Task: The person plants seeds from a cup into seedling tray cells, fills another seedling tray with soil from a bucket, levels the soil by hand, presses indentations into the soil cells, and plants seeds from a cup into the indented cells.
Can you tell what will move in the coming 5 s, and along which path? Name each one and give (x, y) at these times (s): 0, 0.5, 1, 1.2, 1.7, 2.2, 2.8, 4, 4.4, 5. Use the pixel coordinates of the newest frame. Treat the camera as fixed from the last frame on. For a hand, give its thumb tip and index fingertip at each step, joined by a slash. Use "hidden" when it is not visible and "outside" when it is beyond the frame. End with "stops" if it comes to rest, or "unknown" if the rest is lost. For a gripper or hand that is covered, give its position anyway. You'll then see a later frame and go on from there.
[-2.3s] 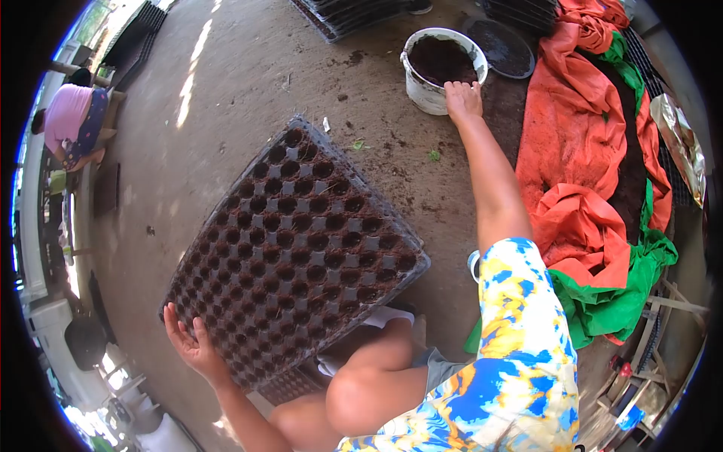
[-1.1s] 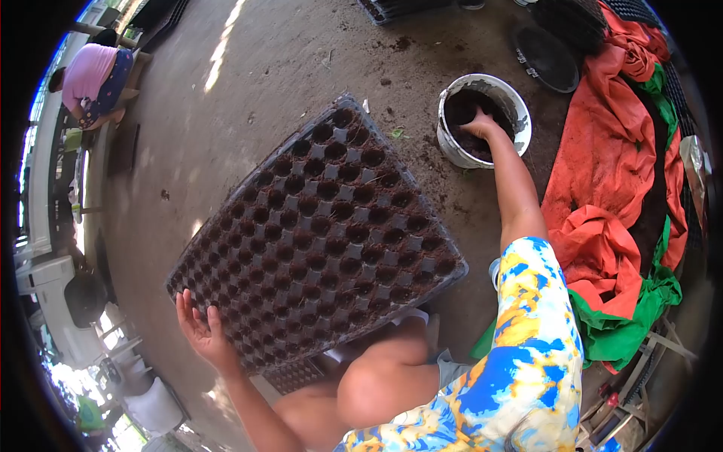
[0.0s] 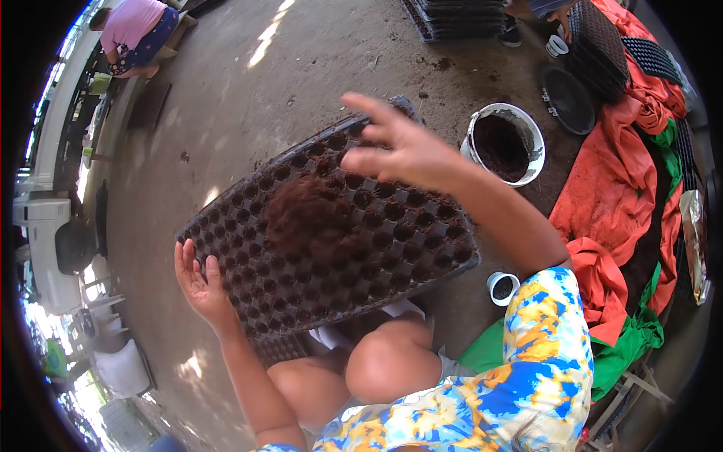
dark brown potting soil: (311, 217) (301, 216) (301, 216) (301, 216) (301, 216) (301, 216) (301, 216) (277, 228) (263, 232) (267, 231)
left hand: (209, 259)/(179, 244) (208, 261)/(183, 247) (208, 262)/(182, 247) (206, 260)/(179, 245) (203, 261)/(176, 247) (193, 273)/(167, 261) (193, 279)/(170, 267) (372, 341)/(368, 318) (301, 362)/(276, 340) (262, 379)/(230, 358)
right hand: (360, 148)/(363, 101) (474, 153)/(492, 131) (498, 139)/(499, 133) (514, 123)/(511, 118) (425, 109)/(428, 104) (475, 155)/(489, 141) (479, 167)/(488, 145) (280, 215)/(272, 174) (228, 280)/(211, 255) (224, 219)/(232, 180)

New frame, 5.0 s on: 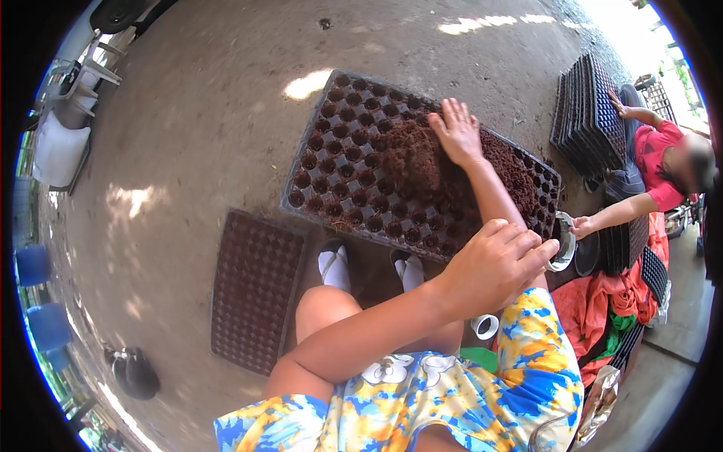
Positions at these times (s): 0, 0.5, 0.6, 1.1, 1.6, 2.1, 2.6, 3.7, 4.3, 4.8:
dark brown potting soil: (446, 160) (467, 165) (457, 163) (406, 165) (402, 167) (409, 161) (407, 163) (417, 159) hidden hidden
left hand: (537, 274)/(553, 245) (536, 283)/(559, 249) (535, 277)/(557, 244) (537, 271)/(551, 244) (537, 271)/(551, 245) (532, 267)/(548, 238) (537, 263)/(549, 237) (527, 260)/(543, 230) (537, 244)/(544, 219) (532, 245)/(531, 223)
right hand: (428, 117)/(444, 99) (380, 159)/(393, 121) (355, 164)/(364, 127) (289, 212)/(280, 190) (289, 207)/(280, 192) (288, 216)/(284, 166) (297, 172)/(294, 149) (296, 199)/(291, 148) (302, 157)/(296, 124) (293, 142)/(296, 108)

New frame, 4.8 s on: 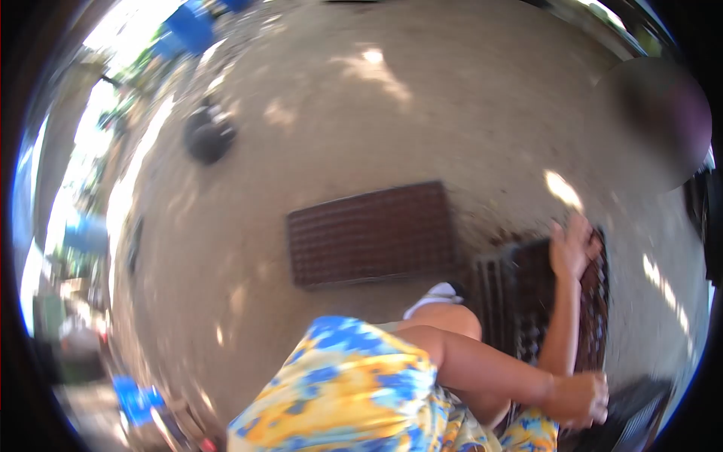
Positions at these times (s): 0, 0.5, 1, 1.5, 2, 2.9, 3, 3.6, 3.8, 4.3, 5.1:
dark brown potting soil: hidden (587, 325) (588, 352) (589, 338) (589, 336) (576, 351) (575, 361) (580, 363) (578, 312) (572, 346) (580, 341)
left hand: (581, 428)/(593, 417) (597, 409)/(619, 402) (585, 422)/(604, 419) (590, 422)/(609, 417) (598, 410)/(621, 403) (632, 294)/(640, 280) (629, 275)/(635, 261) (624, 314)/(642, 278) (601, 391)/(620, 384) (551, 446)/(569, 440) (570, 421)/(592, 410)
right hand: (552, 227)/(574, 214) (583, 209)/(604, 218) (583, 272)/(611, 276) (579, 219)/(604, 219) (593, 217)/(613, 227) (586, 361)/(599, 366) (586, 348)/(596, 351) (560, 305)/(572, 301) (531, 285)/(544, 278) (535, 349)/(551, 347) (508, 288)/(548, 275)

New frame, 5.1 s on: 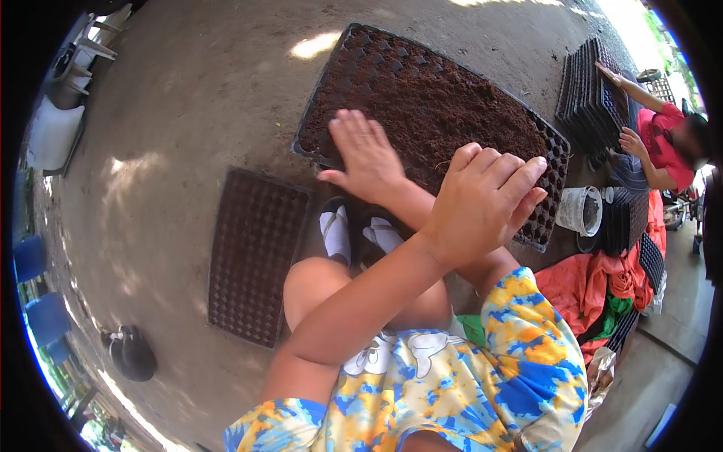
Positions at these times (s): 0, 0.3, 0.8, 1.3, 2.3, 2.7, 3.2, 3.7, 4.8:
dark brown potting soil: (452, 115) (428, 125) (499, 125) (521, 144) (402, 109) (490, 142) (516, 143) (524, 151) (522, 150)
left hand: (538, 198)/(546, 163) (563, 223)/(566, 192) (561, 200)/(568, 165) (492, 94)/(484, 60) (512, 106)/(480, 46) (306, 23)/outside (386, 14)/(396, 0) (415, 22)/(419, 7) (413, 22)/(416, 6)
right hand: (329, 177)/(346, 121) (422, 128)/(453, 95) (421, 106)/(458, 86) (457, 76)/(489, 71) (300, 186)/(302, 128) (497, 125)/(516, 108) (497, 183)/(507, 176) (499, 203)/(508, 201) (433, 159)/(459, 122)

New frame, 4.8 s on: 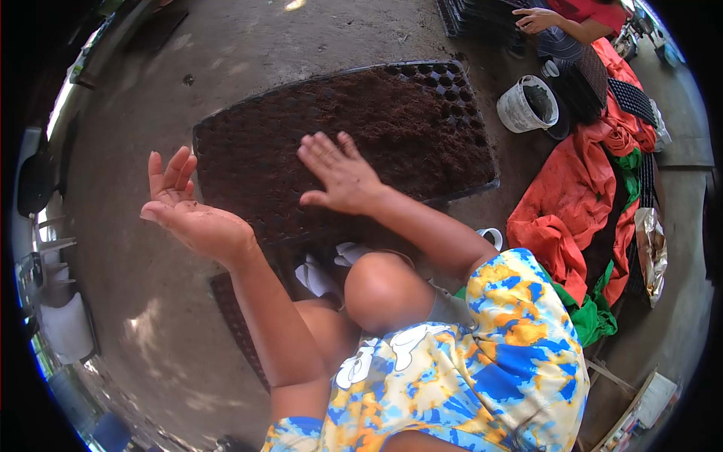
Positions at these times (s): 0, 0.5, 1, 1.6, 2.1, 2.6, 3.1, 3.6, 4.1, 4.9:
dark brown potting soil: (390, 119) (398, 116) (415, 117) (406, 104) (385, 102) (394, 104) (410, 101) (394, 90) (377, 99) (361, 118)
left hand: (138, 213)/(158, 151) (135, 219)/(158, 154) (139, 212)/(160, 152) (150, 203)/(167, 147) (152, 187)/(172, 133) (147, 193)/(169, 140) (146, 197)/(170, 140) (141, 198)/(163, 144) (134, 219)/(158, 151) (129, 230)/(158, 154)
right hand: (311, 197)/(315, 144) (433, 153)/(434, 136) (462, 158)/(509, 146) (446, 91)/(482, 78) (414, 70)/(417, 55) (446, 125)/(442, 111) (449, 121)/(494, 111) (441, 61)/(448, 50) (392, 53)/(411, 39) (408, 104)/(428, 75)

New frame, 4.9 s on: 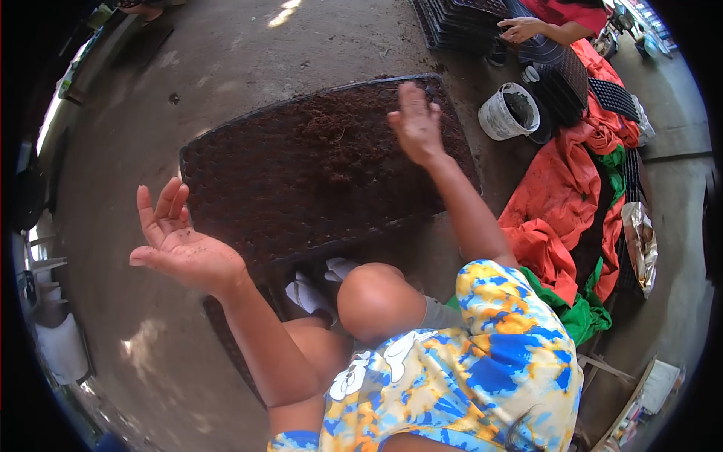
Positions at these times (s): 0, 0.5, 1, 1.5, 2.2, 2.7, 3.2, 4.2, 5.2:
dark brown potting soil: (345, 138) (346, 151) (322, 153) (312, 165) (292, 181) (330, 170) (363, 158) (311, 169) (303, 172)
left hand: (126, 262)/(148, 183) (124, 265)/(147, 185) (126, 261)/(150, 182) (124, 259)/(145, 184) (123, 262)/(144, 187) (126, 260)/(147, 183) (134, 237)/(160, 165) (119, 263)/(138, 192) (110, 313)/(115, 234)
right hand: (391, 122)/(409, 91) (397, 149)/(422, 113) (315, 126)/(322, 88) (290, 134)/(290, 102) (264, 181)/(259, 159) (374, 172)/(368, 150) (448, 103)/(442, 105) (227, 212)/(228, 159) (156, 190)/(161, 150)

